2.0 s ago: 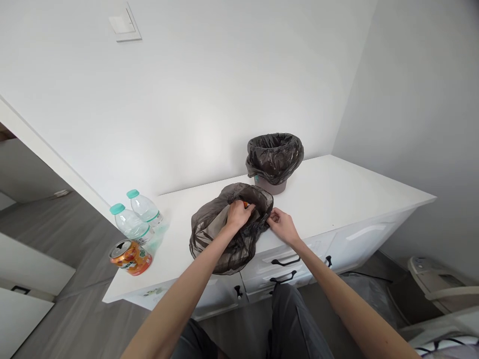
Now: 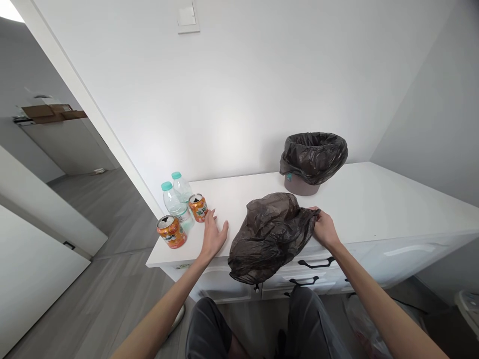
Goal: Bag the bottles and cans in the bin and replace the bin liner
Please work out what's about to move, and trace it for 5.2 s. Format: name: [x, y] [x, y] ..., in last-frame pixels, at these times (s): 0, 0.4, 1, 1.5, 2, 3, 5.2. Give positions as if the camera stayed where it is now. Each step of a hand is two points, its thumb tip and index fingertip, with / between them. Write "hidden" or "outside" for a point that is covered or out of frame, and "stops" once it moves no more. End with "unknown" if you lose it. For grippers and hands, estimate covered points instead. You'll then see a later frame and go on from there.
loose black trash bag: [269, 237] [268, 238] [271, 286] [276, 282] [308, 244] [285, 226] [258, 235]
left hand: [226, 221]/[216, 209] [233, 227]/[232, 224] [251, 245]/[251, 242] [254, 267]/[255, 242] [241, 229]/[239, 218] [235, 257]/[257, 244] [247, 256]/[257, 253]
right hand: [307, 219]/[302, 213] [309, 223]/[304, 217] [304, 219]/[300, 214] [273, 222]/[270, 210] [353, 186]/[355, 185] [332, 210]/[340, 212] [251, 208]/[252, 210]

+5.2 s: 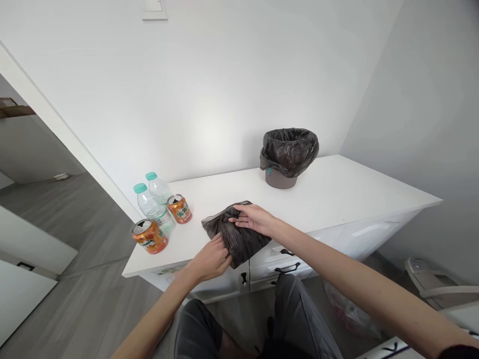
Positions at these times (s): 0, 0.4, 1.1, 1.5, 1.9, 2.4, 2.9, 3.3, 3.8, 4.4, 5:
loose black trash bag: [238, 233] [236, 231] [238, 228] [234, 224] [235, 224] [233, 227] [244, 218] [296, 201] [306, 201] stops
left hand: [231, 255]/[240, 251] [228, 265]/[232, 235] [216, 227]/[217, 211] [239, 230]/[240, 216] [233, 234]/[237, 218] [219, 243]/[223, 226] [204, 233]/[199, 215] [208, 232]/[206, 216] [219, 232]/[218, 217] [213, 236]/[215, 220] [213, 235]/[216, 222]
right hand: [231, 207]/[232, 209] [227, 209]/[229, 208] [249, 214]/[247, 215] [245, 210]/[245, 210] [228, 226]/[229, 213] [230, 229]/[229, 216] [226, 232]/[229, 221] [287, 211]/[283, 202] [270, 217]/[263, 205] [249, 221]/[245, 211] [251, 220]/[246, 210]

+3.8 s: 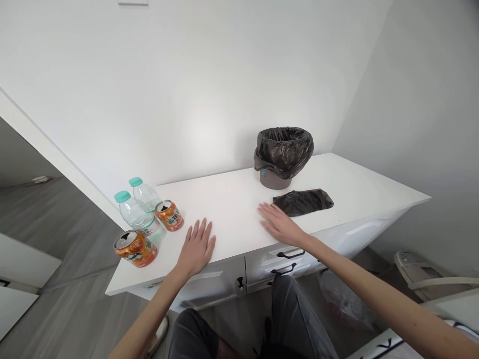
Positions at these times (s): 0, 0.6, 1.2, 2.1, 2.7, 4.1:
left hand: [213, 240]/[212, 223] [207, 245]/[208, 228] [206, 244]/[209, 229] [204, 242]/[204, 225] stops
right hand: [266, 222]/[259, 209] [245, 227]/[240, 216] [246, 226]/[241, 215] [248, 222]/[242, 213] stops

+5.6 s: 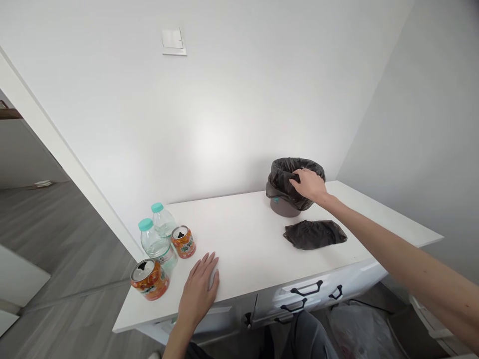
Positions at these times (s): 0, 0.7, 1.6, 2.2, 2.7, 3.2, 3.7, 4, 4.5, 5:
small bin with black liner: [293, 186] [255, 211] [254, 219] stops
clear bottle with teal cap: [165, 222] [165, 222] [165, 222] [164, 224] [158, 197] [239, 187] [239, 203] [235, 204] hidden hidden
left hand: [217, 273]/[219, 257] [216, 275]/[220, 259] [217, 275]/[221, 259] [165, 208]/[162, 198] [163, 190]/[156, 182] [259, 166]/[250, 158] [252, 194]/[249, 187] [253, 202]/[250, 197] [258, 187]/[252, 186] [222, 176]/[237, 198]
right hand: [292, 180]/[293, 174] [275, 214]/[275, 209] [308, 216]/[306, 214] [294, 245]/[291, 246] [295, 245]/[291, 245] [295, 243]/[291, 244] stops

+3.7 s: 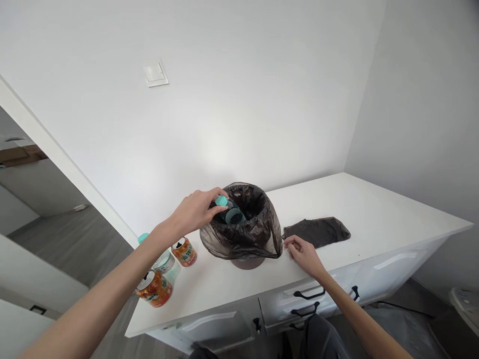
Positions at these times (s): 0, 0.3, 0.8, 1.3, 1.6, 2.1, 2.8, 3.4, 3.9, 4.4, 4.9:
clear bottle with teal cap: [162, 260] [162, 260] [162, 260] [162, 260] [162, 260] [162, 260] [162, 260] [151, 249] [210, 193] [244, 214] [245, 221]
left hand: [226, 205]/[227, 199] [232, 212]/[232, 207] [233, 198]/[233, 196] [205, 190]/[225, 207] [205, 209]/[205, 198] [216, 252]/[219, 262] [176, 261]/[180, 248] [146, 238]/[144, 232] [192, 187]/[187, 178] [254, 211]/[254, 205] [181, 214]/[183, 211]

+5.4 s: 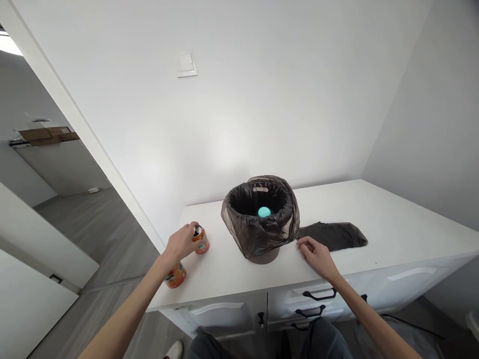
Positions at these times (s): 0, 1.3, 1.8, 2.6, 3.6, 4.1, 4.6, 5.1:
orange soda can: [199, 239] [242, 206] stops
orange soda can: [174, 274] [172, 268] [171, 269] [253, 189] [258, 199] stops
left hand: [200, 238]/[198, 227] [177, 255]/[169, 246] [176, 267]/[167, 256] [254, 189]/[246, 172] [199, 260]/[194, 247] stops

